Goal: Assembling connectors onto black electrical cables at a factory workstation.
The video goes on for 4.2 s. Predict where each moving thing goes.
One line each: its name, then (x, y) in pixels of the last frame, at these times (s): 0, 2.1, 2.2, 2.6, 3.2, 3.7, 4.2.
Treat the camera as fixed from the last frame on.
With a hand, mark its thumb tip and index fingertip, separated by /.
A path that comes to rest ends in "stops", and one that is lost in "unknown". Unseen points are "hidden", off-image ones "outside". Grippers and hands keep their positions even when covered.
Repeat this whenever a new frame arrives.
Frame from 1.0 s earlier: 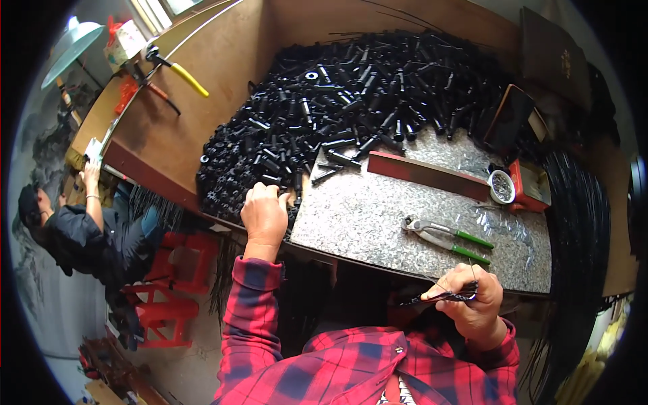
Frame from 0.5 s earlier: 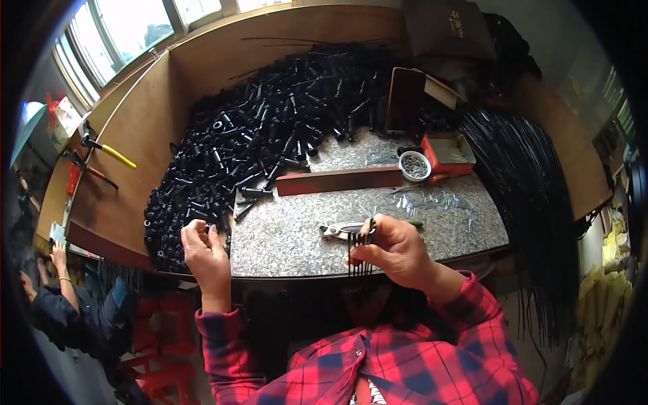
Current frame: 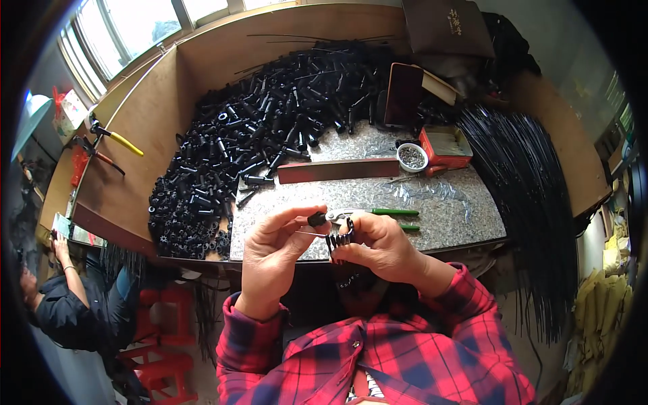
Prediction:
bundle of black ribs threaded on wire: (341, 245) (332, 254) (332, 254) (338, 280) (333, 284) stops
black plastic tubular connector: (317, 219) (320, 233) (321, 235) (322, 262) (316, 272) (311, 259) (310, 264)
left hand: (311, 232)/(311, 208) (318, 247)/(321, 219) (318, 248)/(321, 221) (317, 272)/(324, 248) (302, 280)/(317, 258) (302, 267)/(311, 245) (301, 273)/(314, 252)
right hand: (338, 251)/(336, 243) (328, 249)/(326, 255) (328, 249)/(326, 255) (330, 278)/(322, 276) (325, 289)/(322, 283) (319, 273)/(314, 270) (320, 281)/(306, 273)

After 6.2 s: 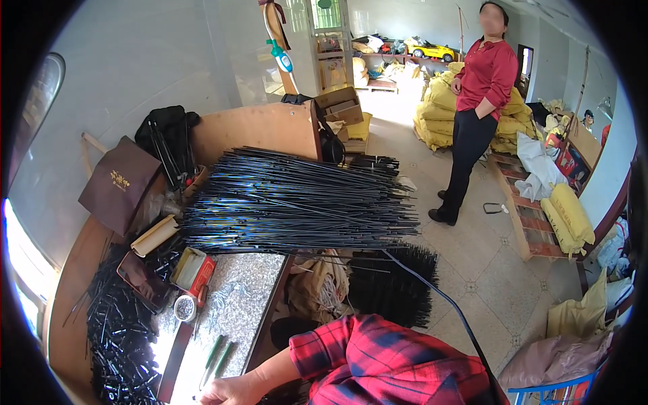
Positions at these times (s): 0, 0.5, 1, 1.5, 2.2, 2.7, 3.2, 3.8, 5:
right hand: outside outside outside outside outside outside outside outside (227, 371)/(218, 359)

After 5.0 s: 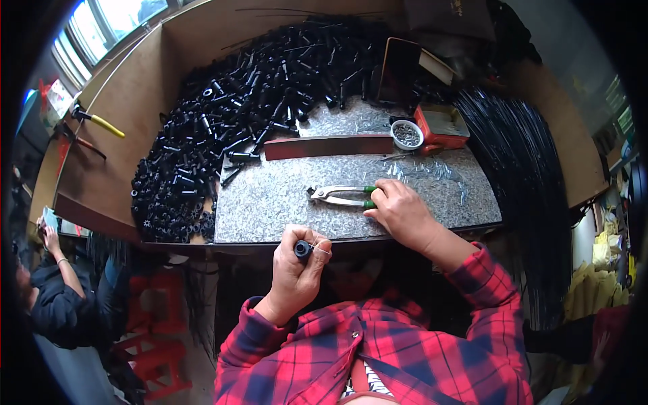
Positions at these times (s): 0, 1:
green-handled cutting pincers: (354, 196) (392, 203)
left hand: (326, 243)/(312, 244) (340, 260)/(308, 233)
right hand: (369, 214)/(379, 198) (409, 201)/(421, 187)

